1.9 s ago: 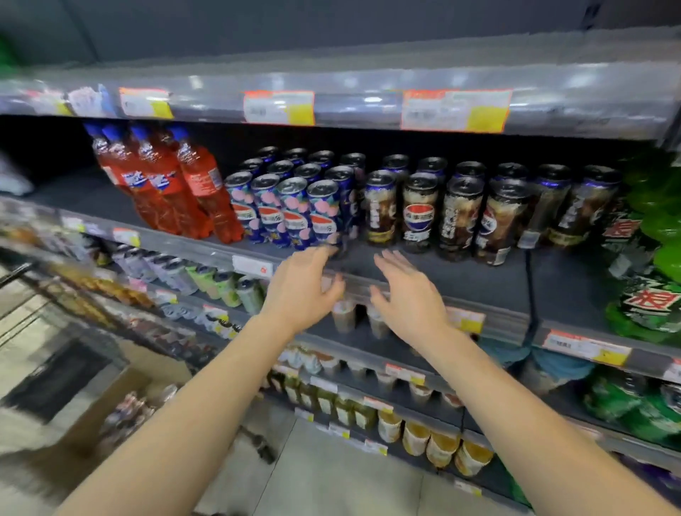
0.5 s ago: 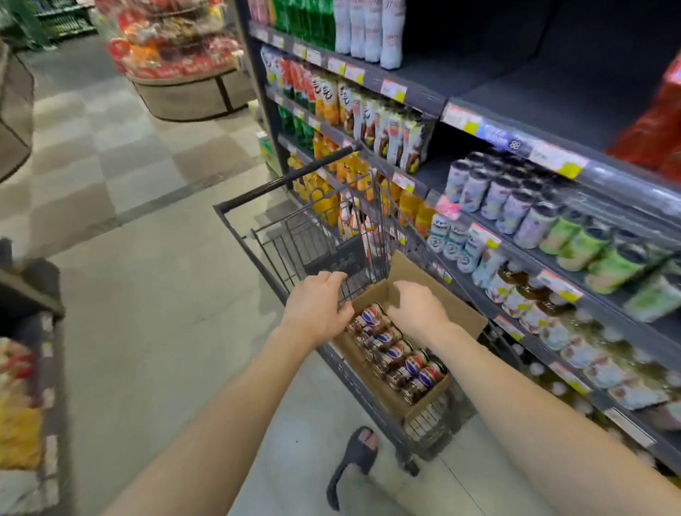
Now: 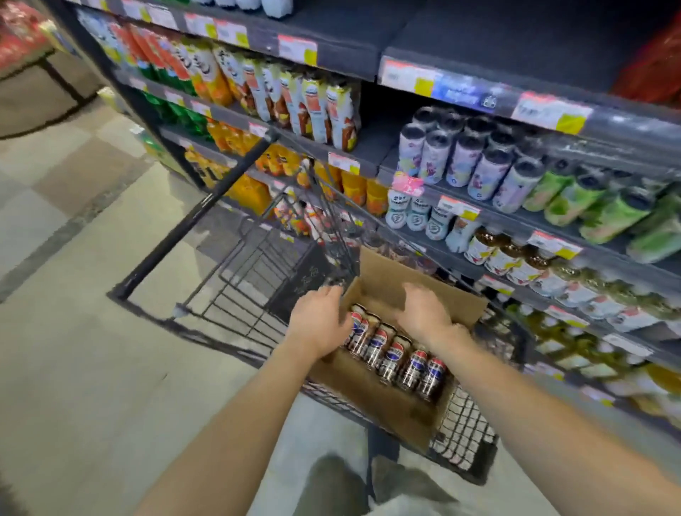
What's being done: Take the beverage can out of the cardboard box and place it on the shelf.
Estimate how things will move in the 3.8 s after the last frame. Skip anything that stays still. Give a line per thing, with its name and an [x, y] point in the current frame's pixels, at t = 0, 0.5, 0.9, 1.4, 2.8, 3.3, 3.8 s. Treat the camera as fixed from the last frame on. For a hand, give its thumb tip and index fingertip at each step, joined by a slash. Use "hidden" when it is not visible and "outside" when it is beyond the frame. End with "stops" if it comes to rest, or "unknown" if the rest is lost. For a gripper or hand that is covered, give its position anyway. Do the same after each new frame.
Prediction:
brown Pepsi can with blue rim: hidden [434, 322] [434, 322] [434, 327] [451, 309] outside hidden
brown Pepsi can with blue rim: hidden [456, 332] [456, 332] [457, 338] [564, 370] hidden hidden
left hand: [349, 310]/[339, 288] [391, 308]/[393, 290] [410, 328]/[412, 309] [442, 341]/[431, 322] [486, 345]/[492, 256] outside unknown
right hand: [393, 309]/[405, 283] [444, 333]/[458, 323] [447, 343]/[469, 335] [446, 345]/[470, 332] [549, 352]/[643, 323] unknown

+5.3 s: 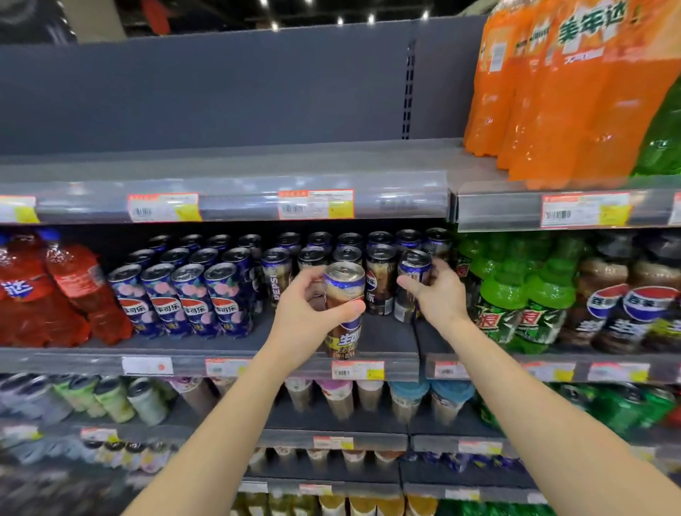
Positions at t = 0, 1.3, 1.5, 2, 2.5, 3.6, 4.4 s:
brown Pepsi can with blue rim: [344, 310] [436, 297] [436, 289] [442, 280] [443, 273] [437, 279] hidden
left hand: [362, 308]/[337, 272] [380, 290]/[359, 267] [362, 298]/[348, 276] [356, 311]/[349, 286] [355, 318]/[350, 292] [229, 395]/[215, 369] outside
right hand: [399, 279]/[418, 264] [418, 308]/[445, 289] [420, 300]/[448, 286] [427, 291]/[453, 282] [429, 288]/[452, 279] [262, 381]/[254, 349] outside

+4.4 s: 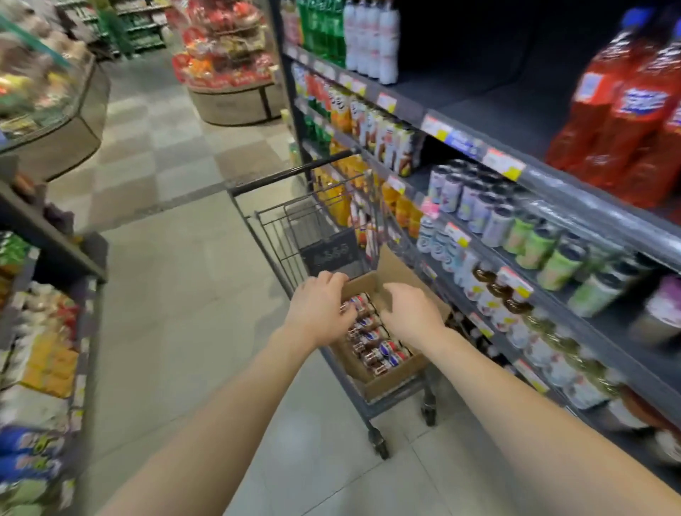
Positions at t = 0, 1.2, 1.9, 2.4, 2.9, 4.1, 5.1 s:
brown Pepsi can with black rim: hidden [352, 290] [352, 290] [352, 290] [352, 292] [373, 218] [491, 346]
brown Pepsi can with black rim: hidden [359, 311] [359, 311] [359, 311] [356, 306] [385, 231] [538, 469]
left hand: [356, 302]/[346, 277] [342, 274]/[351, 265] [359, 289]/[373, 285] [355, 302]/[373, 292] [350, 301]/[361, 293] [382, 234]/[395, 215] [544, 369]/[595, 312]
right hand: [383, 306]/[386, 280] [364, 274]/[378, 279] [365, 301]/[376, 303] [358, 311]/[375, 307] [353, 307]/[370, 302] [386, 231]/[413, 236] [575, 440]/outside

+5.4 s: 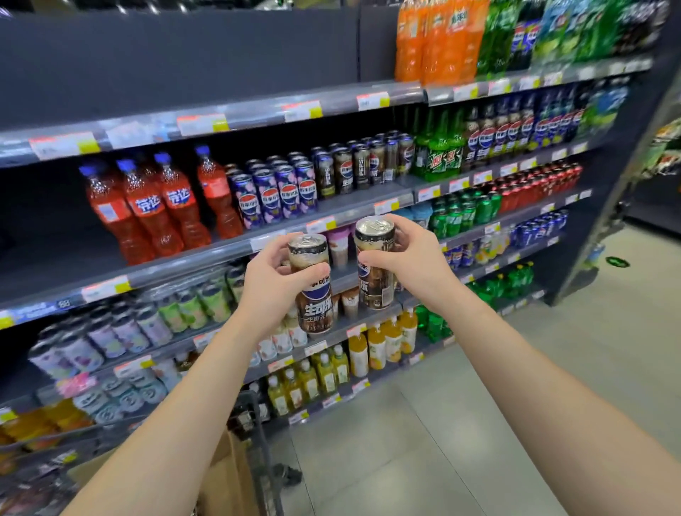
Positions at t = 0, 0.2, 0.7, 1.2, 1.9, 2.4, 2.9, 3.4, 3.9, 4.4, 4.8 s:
brown Pepsi can with black rim: [312, 284] [327, 260] [323, 197] [316, 191] [332, 185] [343, 182] [357, 169] [354, 175] [353, 173] [353, 173] hidden
brown Pepsi can with black rim: [375, 263] [380, 242] [360, 188] [338, 175] [335, 178] [339, 170] [339, 170] [339, 170] [339, 170] [339, 170] hidden
left hand: [328, 264]/[306, 233] [341, 241]/[320, 214] [333, 189]/[318, 167] [323, 184]/[306, 167] [336, 181]/[325, 163] [348, 173]/[330, 160] [342, 173]/[323, 156] [336, 184]/[324, 170] [337, 199]/[324, 188] [294, 290]/[273, 285] [220, 417]/[181, 420]
right hand: [355, 252]/[374, 214] [365, 229]/[378, 198] [349, 180]/[359, 160] [330, 172]/[336, 152] [326, 175]/[330, 159] [347, 193]/[340, 172] [352, 175]/[357, 158] [348, 181]/[356, 165] [354, 189]/[354, 179] [309, 272]/[292, 260] [233, 385]/[210, 372]

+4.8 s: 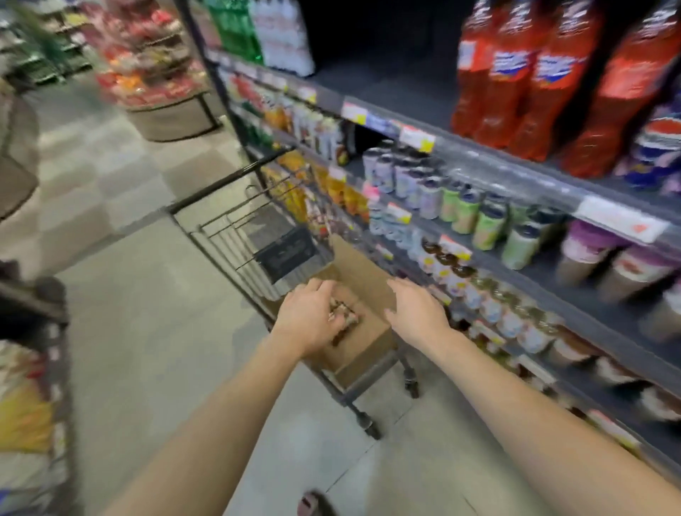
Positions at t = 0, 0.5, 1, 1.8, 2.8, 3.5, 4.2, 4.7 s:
brown Pepsi can with black rim: hidden [333, 321] [333, 321] [333, 321] [343, 303] [342, 230] [418, 286] [672, 391]
brown Pepsi can with black rim: hidden [341, 329] [341, 329] [341, 329] [348, 314] [359, 252] [446, 358] outside
left hand: [345, 313]/[335, 283] [243, 286]/[243, 268] [284, 263]/[286, 252] [330, 304]/[335, 298] [348, 307]/[351, 295] [352, 239]/[365, 218] [449, 308]/[487, 255] outside
right hand: [384, 306]/[389, 276] [288, 291]/[298, 272] [315, 273]/[328, 264] [345, 309]/[356, 312] [346, 306]/[359, 309] [359, 239]/[399, 253] [462, 324]/[557, 348] outside

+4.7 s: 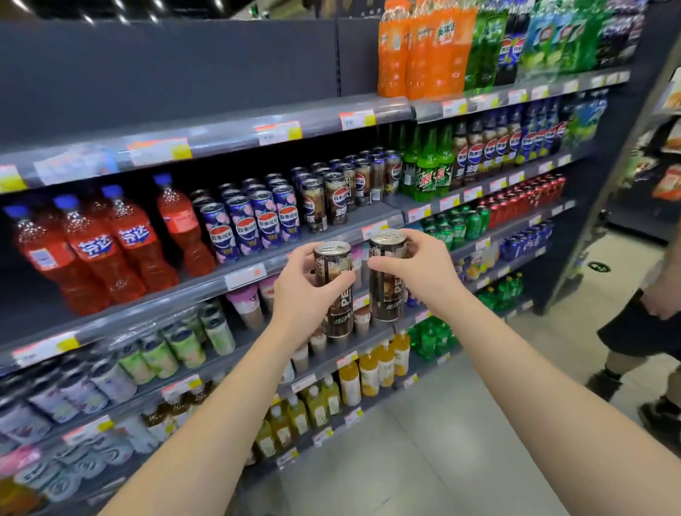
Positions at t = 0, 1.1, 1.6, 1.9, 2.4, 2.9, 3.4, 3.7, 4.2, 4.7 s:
brown Pepsi can with black rim: [335, 289] [354, 194] [365, 196] [368, 195] [371, 190] [387, 180] [379, 185] stops
brown Pepsi can with black rim: [387, 276] [363, 190] [357, 190] stops
left hand: [353, 272]/[327, 245] [359, 189]/[339, 173] [368, 190]/[346, 179] [371, 187]/[348, 176] [376, 181]/[351, 170] [389, 168]/[370, 158] [363, 201]/[352, 185] [360, 206]/[349, 190] [361, 212]/[346, 199] [323, 289]/[303, 281]
right hand: [364, 256]/[386, 231] [355, 186]/[359, 175] [350, 187]/[355, 172] [351, 186]/[355, 171] [360, 184]/[363, 168] [381, 183]/[381, 168] [373, 189]/[379, 174] [370, 190]/[375, 175] [380, 189]/[382, 176] [338, 275]/[321, 267]

